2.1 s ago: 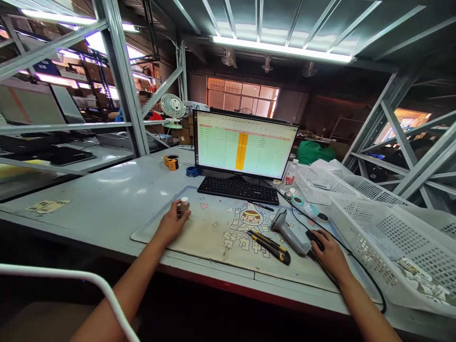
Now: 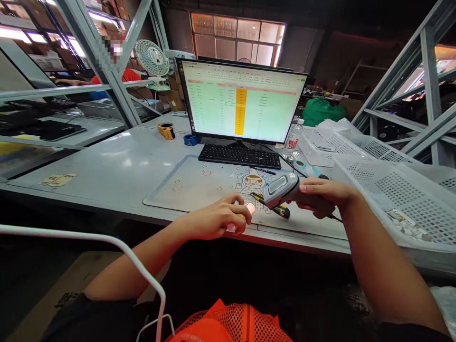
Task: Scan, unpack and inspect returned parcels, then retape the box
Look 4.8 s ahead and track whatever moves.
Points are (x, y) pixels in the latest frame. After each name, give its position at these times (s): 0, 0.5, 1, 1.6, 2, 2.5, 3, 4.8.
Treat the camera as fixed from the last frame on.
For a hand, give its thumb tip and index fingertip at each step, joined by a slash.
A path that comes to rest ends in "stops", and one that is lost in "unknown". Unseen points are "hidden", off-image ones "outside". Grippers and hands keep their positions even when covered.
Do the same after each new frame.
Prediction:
small white bottle: (241, 218) (236, 215) (203, 174) (208, 171) (212, 173) (274, 155) hidden hidden
gray barcode scanner: (286, 191) (281, 182) (284, 185) stops
left hand: (231, 226)/(235, 239) (227, 220)/(234, 231) (206, 172)/(206, 169) (211, 179)/(209, 169) (212, 181)/(211, 168) (214, 181)/(213, 175) (214, 180)/(212, 177) unknown
right hand: (297, 189)/(291, 203) (286, 184)/(285, 195) unknown

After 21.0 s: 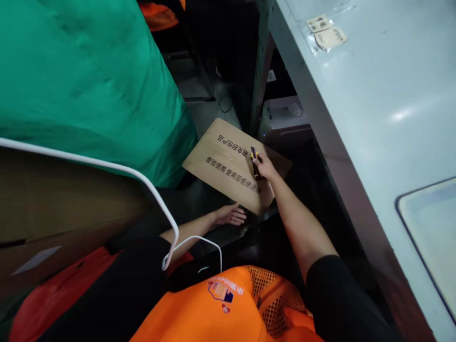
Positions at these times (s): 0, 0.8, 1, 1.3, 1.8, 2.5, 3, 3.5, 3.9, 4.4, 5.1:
yellow and black utility knife: (254, 162) (283, 207) (279, 210) (286, 197) (284, 198) (273, 186) (205, 165) (269, 193) (419, 259) outside outside
brown printed cardboard box: (235, 165) (234, 170) (233, 173) (234, 173) (234, 173) (239, 174) (238, 170) (237, 174) (233, 176) stops
left hand: (236, 203)/(234, 209) (209, 160)/(193, 156) (206, 162)/(189, 161) (208, 163)/(191, 162) (208, 163)/(190, 162) (202, 171)/(189, 168) (201, 174)/(189, 170) (200, 172)/(189, 167) (238, 179)/(238, 174) (234, 194)/(232, 190) (215, 207)/(222, 205)
right hand: (255, 161)/(253, 158) (279, 194)/(280, 194) (278, 198)/(278, 197) (285, 190)/(287, 184) (282, 193)/(283, 188) (268, 190)/(267, 183) (201, 168)/(200, 161) unknown

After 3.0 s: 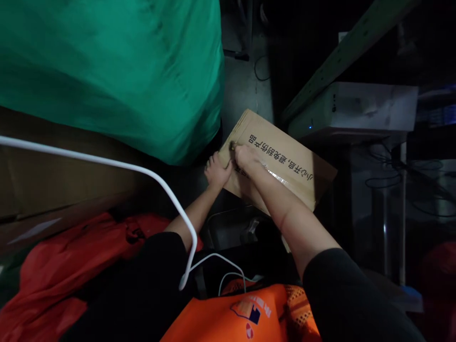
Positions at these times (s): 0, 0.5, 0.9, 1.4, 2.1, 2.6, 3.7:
yellow and black utility knife: (234, 149) (325, 212) outside outside outside outside hidden
brown printed cardboard box: (276, 166) (274, 170) (271, 173) (278, 182) (272, 174) (283, 175) (262, 169)
left hand: (231, 161)/(216, 152) (233, 160)/(219, 150) (277, 179)/(275, 171) (276, 200)/(273, 193) (247, 206)/(252, 202) (236, 196)/(236, 189) (221, 194)/(212, 180)

